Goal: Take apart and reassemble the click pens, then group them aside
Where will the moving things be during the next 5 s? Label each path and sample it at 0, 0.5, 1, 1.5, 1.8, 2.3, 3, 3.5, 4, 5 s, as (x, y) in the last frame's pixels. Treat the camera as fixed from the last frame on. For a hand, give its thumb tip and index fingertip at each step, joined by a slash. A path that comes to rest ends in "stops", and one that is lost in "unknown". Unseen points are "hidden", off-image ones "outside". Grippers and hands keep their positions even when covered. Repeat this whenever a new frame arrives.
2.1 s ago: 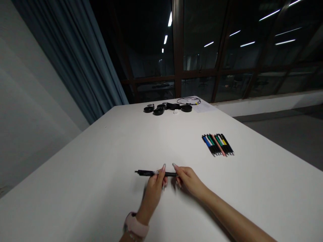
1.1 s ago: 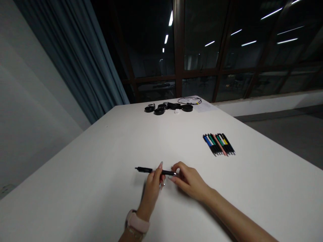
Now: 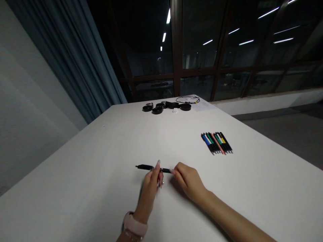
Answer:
black click pen: (155, 169) (155, 170) (181, 163) (235, 142) (231, 141) (235, 143) stops
left hand: (160, 163)/(160, 180) (161, 166)/(161, 177) (166, 168)/(167, 182) (171, 169)/(167, 183) (172, 169)/(167, 183) (208, 190)/(208, 181) (257, 199)/(240, 177) (256, 200)/(238, 176) (257, 200)/(240, 176) (217, 160)/(211, 152)
right hand: (172, 169)/(175, 178) (171, 166)/(175, 182) (192, 168)/(194, 171) (238, 146)/(241, 152) (234, 146)/(240, 151) (255, 164)/(248, 154) (252, 193)/(242, 172) (251, 193)/(243, 172) (251, 194)/(242, 172) (269, 157)/(253, 151)

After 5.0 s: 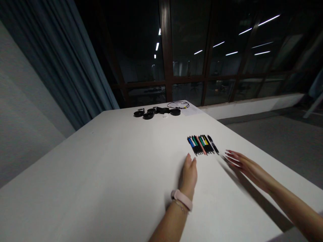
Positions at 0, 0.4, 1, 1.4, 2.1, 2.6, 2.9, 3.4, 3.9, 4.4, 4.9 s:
bunch of colored click pens: (200, 145) (200, 143) (184, 146) (148, 155) (97, 170) (91, 173) (95, 173) (99, 170) (102, 171) (102, 175) (102, 176)
white click pen with black grip: hidden hidden hidden hidden hidden (98, 171) (104, 171) (108, 169) (113, 172) stops
left hand: (194, 161)/(191, 154) (192, 141)/(193, 142) (185, 146)/(184, 146) (152, 156)/(153, 155) (97, 177)/(98, 167) (88, 177)/(87, 169) (102, 173)/(91, 166) (108, 173)/(103, 163) (108, 175)/(106, 162) (97, 175)/(101, 165) (88, 175)/(91, 165)
right hand: (235, 155)/(225, 152) (203, 140)/(205, 137) (183, 149)/(185, 143) (144, 166)/(148, 152) (149, 180)/(148, 161) (175, 167)/(173, 157) (176, 167)/(174, 157) (177, 167)/(175, 156) (176, 169)/(174, 157) stops

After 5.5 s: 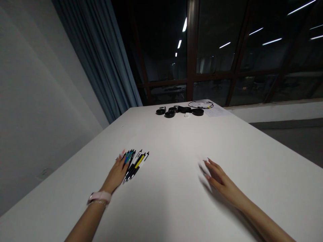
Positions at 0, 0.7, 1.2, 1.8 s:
left hand: (128, 162)/(128, 154) (135, 162)/(127, 155) (138, 163)/(129, 154) (148, 169)/(140, 157)

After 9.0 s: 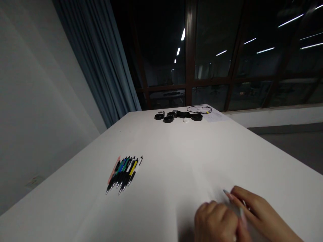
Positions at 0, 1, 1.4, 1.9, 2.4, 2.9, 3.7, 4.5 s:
white click pen with black grip: (136, 170) (137, 168) (144, 168) (184, 172) (184, 176) (181, 171) (174, 168) (172, 170)
small silver pen tip: hidden hidden hidden hidden (186, 193) hidden hidden (186, 182)
right hand: (228, 196)/(234, 210) (216, 181)/(223, 194) (215, 181)/(223, 194) (213, 183)/(221, 196) (198, 187)/(204, 200) (183, 175)/(185, 185) (183, 174)/(182, 187) (185, 173)/(181, 171)

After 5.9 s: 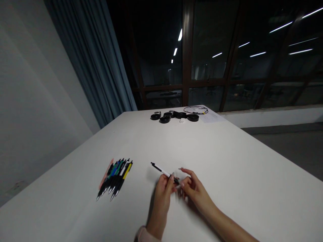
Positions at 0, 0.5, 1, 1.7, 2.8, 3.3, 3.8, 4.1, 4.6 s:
white click pen with black grip: (166, 173) (165, 173) (163, 174) (142, 174) (177, 179) stops
thin ink refill: hidden hidden hidden (177, 174) (183, 174) stops
small silver pen tip: (181, 185) (180, 185) (181, 180) (191, 179) hidden hidden hidden hidden (193, 181)
right hand: (181, 180)/(179, 172) (179, 183)/(178, 174) (181, 180)/(179, 183) (187, 177)/(185, 180) (193, 180)/(191, 182) (190, 183)/(188, 186) (193, 178)/(188, 174) (192, 179)/(189, 174) (200, 169)/(197, 165)

